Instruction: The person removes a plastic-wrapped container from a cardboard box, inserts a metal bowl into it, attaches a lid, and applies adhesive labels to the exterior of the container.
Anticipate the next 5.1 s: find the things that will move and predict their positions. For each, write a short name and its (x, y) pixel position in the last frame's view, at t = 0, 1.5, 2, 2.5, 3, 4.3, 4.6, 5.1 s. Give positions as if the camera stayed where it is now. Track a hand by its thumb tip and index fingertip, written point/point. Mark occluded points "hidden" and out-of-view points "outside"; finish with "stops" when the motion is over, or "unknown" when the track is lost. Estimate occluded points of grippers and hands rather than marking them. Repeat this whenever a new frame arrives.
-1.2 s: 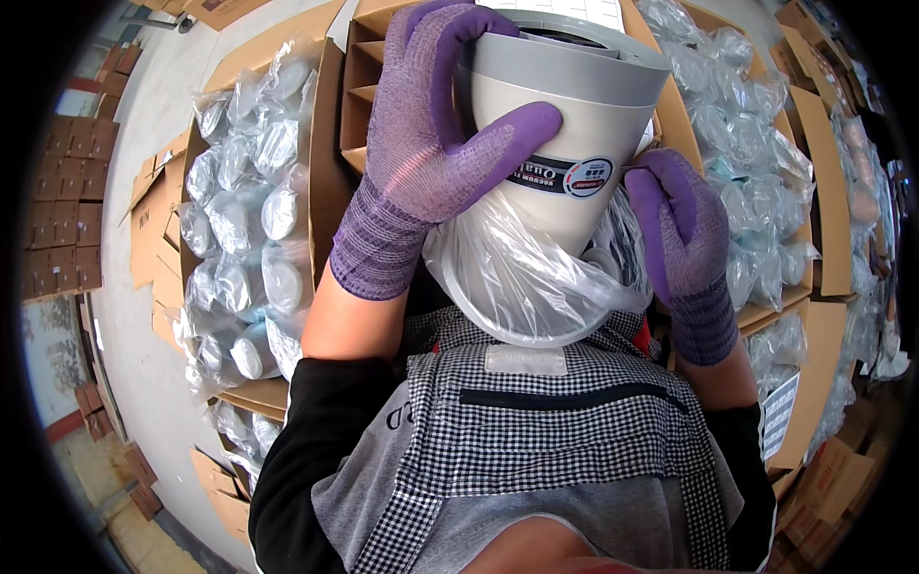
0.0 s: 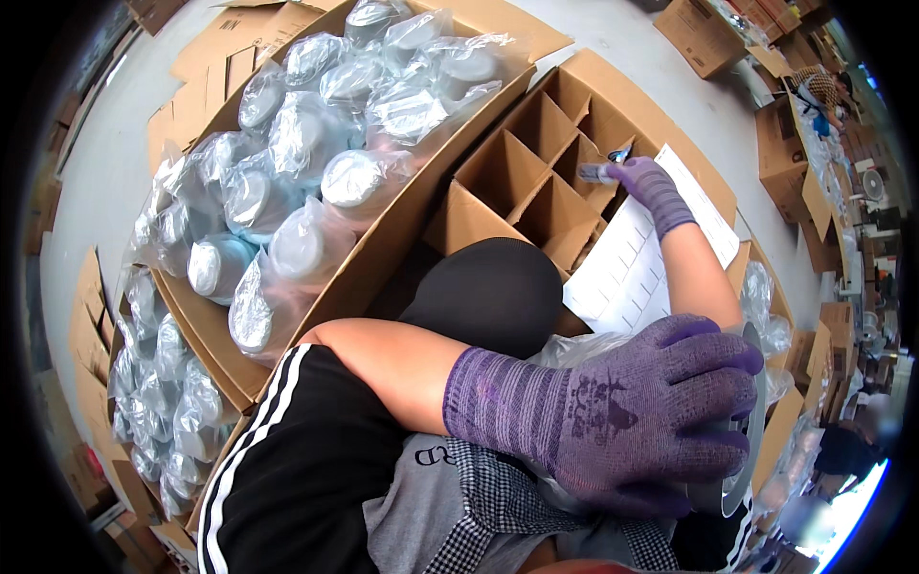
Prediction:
white and grey container in plastic bag: (675, 409) (583, 344) (602, 379) (594, 393) (595, 397) (602, 330) stops
blue and white barcode sticker: hidden (687, 495) (686, 525) outside (638, 551) hidden (674, 336) (681, 337)
left hand: (668, 508)/(728, 453) (682, 375)/(695, 312) (715, 424)/(721, 381) (711, 429)/(721, 367) (705, 412)/(714, 351) (623, 107)/(645, 131) (651, 272)/(641, 255) (613, 290)/(640, 267)
right hand: (610, 171)/(623, 174) (737, 416)/(732, 396) (659, 436)/(661, 415) (653, 423)/(685, 412) (643, 457)/(697, 445) (721, 344)/(714, 336) (637, 324)/(655, 320) (689, 294)/(697, 296)

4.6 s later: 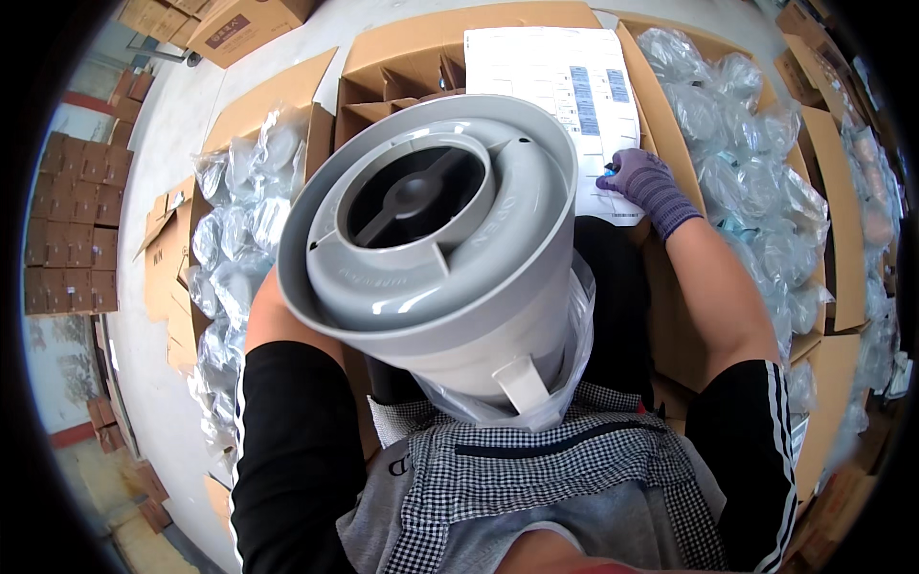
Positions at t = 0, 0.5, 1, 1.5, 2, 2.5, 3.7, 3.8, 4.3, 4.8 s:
white and grey container in plastic bag: (459, 273) (459, 273) (459, 273) (459, 273) (459, 273) (459, 273) (459, 273) (459, 273) (520, 238) (497, 238)
white product label: (617, 86) (617, 86) (617, 86) (608, 84) (598, 82) (588, 80) hidden (493, 38) (544, 232) (516, 197)
white label backing sheet: (557, 93) (557, 93) (552, 99) (516, 70) (519, 72) (518, 76) (599, 68) stops
small metal scraper blade: hidden hidden hidden hidden hidden hidden outside (664, 4) (638, 109) (615, 172)
left hand: (524, 143)/(517, 135) (534, 181)/(545, 139) (585, 128)/(592, 105) (584, 93)/(572, 81) (590, 95)/(579, 94) (593, 104)/(580, 94) (333, 30)/(311, 75) (373, 237)/(340, 175) (488, 270)/(458, 261) (462, 208)/(451, 205)
right hand: (599, 185)/(616, 165) (627, 115)/(641, 109) (615, 115)/(627, 124) (597, 88)/(593, 86) (598, 92)/(595, 93) (600, 92)/(595, 98) outside (599, 38)/(541, 25) (598, 183)/(594, 173) (552, 168)/(569, 170)

